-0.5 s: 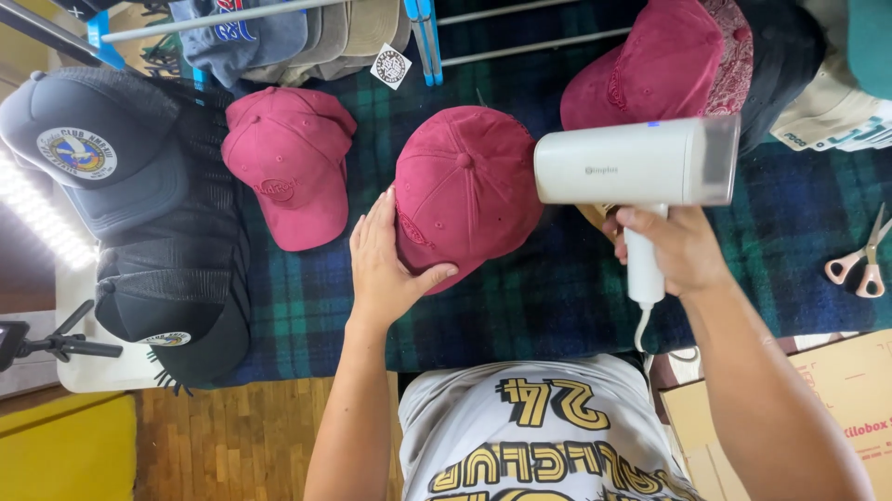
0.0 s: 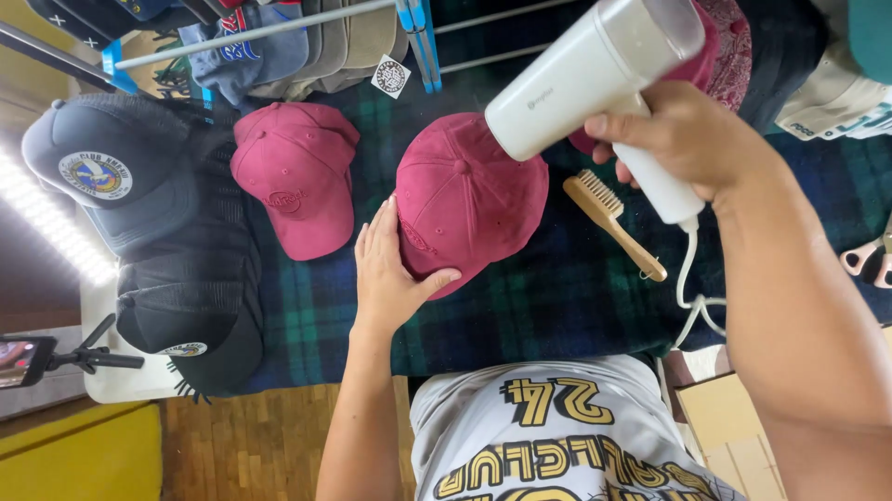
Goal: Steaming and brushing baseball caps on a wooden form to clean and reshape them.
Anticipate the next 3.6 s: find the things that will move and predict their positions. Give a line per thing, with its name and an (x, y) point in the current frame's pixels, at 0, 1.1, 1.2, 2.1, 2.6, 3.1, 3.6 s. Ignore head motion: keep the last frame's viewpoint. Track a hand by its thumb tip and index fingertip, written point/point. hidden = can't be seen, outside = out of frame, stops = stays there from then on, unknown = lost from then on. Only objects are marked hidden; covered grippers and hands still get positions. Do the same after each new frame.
white handheld steamer: (602, 81) (627, 111) (618, 115) (653, 147) (643, 166) (632, 167) (630, 82)
maroon baseball cap: (470, 195) (462, 199) (459, 200) (461, 184) stops
left hand: (461, 272)/(394, 199) (518, 276)/(472, 250) (525, 265)/(468, 237) (446, 257)/(439, 225) (396, 212)/(407, 213) (397, 212)/(410, 207) (397, 212)/(409, 197)
right hand: (588, 129)/(582, 120) (626, 153)/(602, 143) (618, 164)/(592, 151) (634, 196)/(633, 187) (627, 224)/(642, 244) (616, 224)/(604, 184) (632, 113)/(612, 128)

